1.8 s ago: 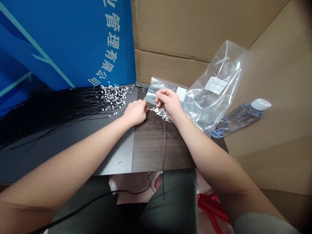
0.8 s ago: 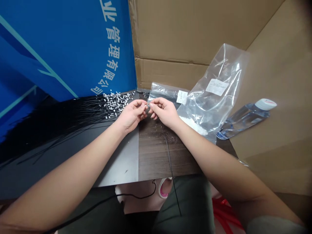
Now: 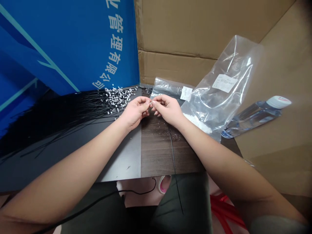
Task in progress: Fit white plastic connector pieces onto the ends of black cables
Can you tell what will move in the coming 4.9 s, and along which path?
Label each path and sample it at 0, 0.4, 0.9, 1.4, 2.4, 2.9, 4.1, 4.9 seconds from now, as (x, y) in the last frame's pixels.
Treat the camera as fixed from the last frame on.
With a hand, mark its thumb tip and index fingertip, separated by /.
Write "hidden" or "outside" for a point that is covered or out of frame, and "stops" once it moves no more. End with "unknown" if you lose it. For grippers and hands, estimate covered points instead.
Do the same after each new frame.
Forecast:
thin black cable: (173, 153) (174, 153) (174, 151) (175, 150) (175, 151) (173, 151) (170, 153) (167, 157)
left hand: (154, 101)/(150, 103) (153, 101)/(150, 103) (152, 102)/(149, 103) (153, 99)/(150, 104) (150, 104)/(150, 105) (150, 102)/(148, 103) (151, 99)/(149, 102) (148, 99)/(146, 102)
right hand: (152, 102)/(152, 104) (154, 100)/(154, 102) (152, 105)/(150, 107) (153, 104)/(152, 106) (152, 105)/(151, 105) (149, 104)/(154, 102) (149, 100)/(146, 110) (147, 105)/(150, 108)

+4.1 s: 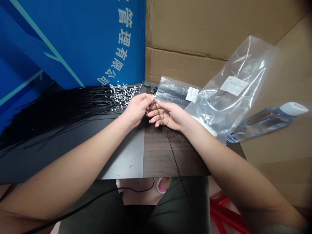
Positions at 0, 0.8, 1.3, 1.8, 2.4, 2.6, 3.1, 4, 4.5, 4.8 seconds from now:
thin black cable: (174, 155) (170, 158) (169, 160) (170, 160) (171, 160) (170, 160) (173, 159) (185, 154) stops
right hand: (155, 99)/(151, 109) (152, 104)/(155, 107) (152, 105)/(155, 108) (151, 105)/(155, 108) (152, 105)/(155, 108) (152, 106)/(155, 108) (152, 106)/(156, 108) (153, 106)/(157, 109) stops

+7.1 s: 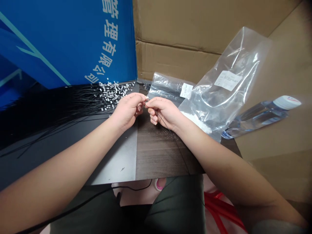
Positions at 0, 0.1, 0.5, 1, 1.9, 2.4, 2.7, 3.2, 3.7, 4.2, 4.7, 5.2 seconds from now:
thin black cable: (180, 153) (180, 153) (180, 153) (180, 153) (177, 153) (182, 152) (182, 152) (182, 152) (181, 152) (181, 152) (168, 154) (163, 160)
right hand: (145, 104)/(150, 105) (145, 105)/(150, 105) (146, 105)/(151, 105) (146, 105)/(151, 106) (145, 102)/(150, 105) (145, 103)/(150, 105) (146, 102)/(150, 104) (146, 102)/(151, 105) (146, 103)/(150, 104) (145, 104)/(150, 105) (147, 97)/(148, 100) (148, 103)/(146, 103)

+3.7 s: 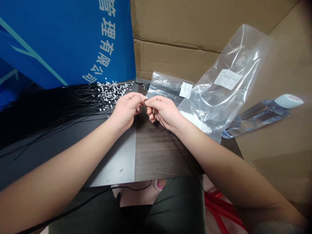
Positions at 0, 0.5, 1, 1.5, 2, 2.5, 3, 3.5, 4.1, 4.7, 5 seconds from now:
thin black cable: (181, 153) (181, 153) (168, 154) (163, 161) (142, 155) (142, 155) (142, 155) (142, 156) (142, 156) (136, 161) (130, 160)
left hand: (145, 101)/(145, 100) (145, 101)/(145, 101) (142, 100)/(141, 100) (144, 103)/(144, 105) (149, 101)/(146, 104) (148, 102)/(145, 105) (148, 104)/(147, 106) (146, 105)/(146, 108) stops
right hand: (144, 103)/(149, 104) (144, 104)/(148, 105) (146, 97)/(147, 100) (147, 103)/(145, 103) (150, 100)/(149, 102) (151, 100)/(150, 102) (150, 100)/(150, 102) (150, 101)/(149, 103) (149, 99)/(150, 102) (148, 103)/(153, 106) (148, 104)/(152, 106)

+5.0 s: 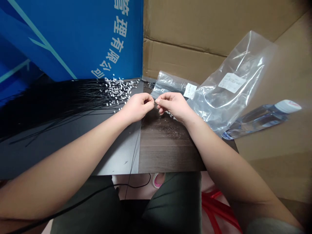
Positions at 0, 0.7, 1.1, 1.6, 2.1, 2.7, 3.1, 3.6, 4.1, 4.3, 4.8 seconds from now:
thin black cable: (134, 153) (133, 152) (129, 152) (129, 152) (129, 152) (130, 152) (129, 153) (129, 151) (129, 151) (129, 151) (125, 147)
right hand: (154, 101)/(158, 104) (155, 98)/(160, 101) (156, 97)/(160, 100) (154, 97)/(158, 100) (154, 98)/(158, 100) (155, 98)/(157, 101) (154, 99)/(158, 102) (157, 97)/(158, 99) (155, 99)/(156, 101) (156, 99)/(157, 101) (158, 95)/(161, 98)

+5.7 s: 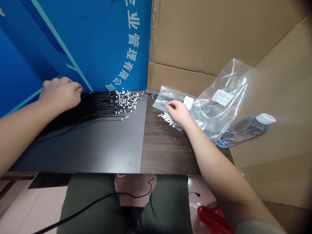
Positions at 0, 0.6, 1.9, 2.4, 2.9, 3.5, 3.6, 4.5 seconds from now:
thin black cable: hidden hidden (189, 68) (181, 97) (173, 152) (165, 155) (162, 159) (161, 155)
left hand: (85, 93)/(81, 93) (181, 158)/(170, 156) (173, 134)/(163, 140) (149, 101)/(148, 105) (163, 113)/(159, 117) (163, 118)/(160, 122) (164, 119)/(160, 122) (159, 113)/(158, 116)
right hand: (166, 106)/(166, 108) (153, 99)/(152, 99) (222, 28)/(199, 47) (220, 62)/(192, 71) (158, 102)/(160, 103) (156, 104)/(159, 106) (157, 104)/(159, 105) (159, 107)/(158, 108)

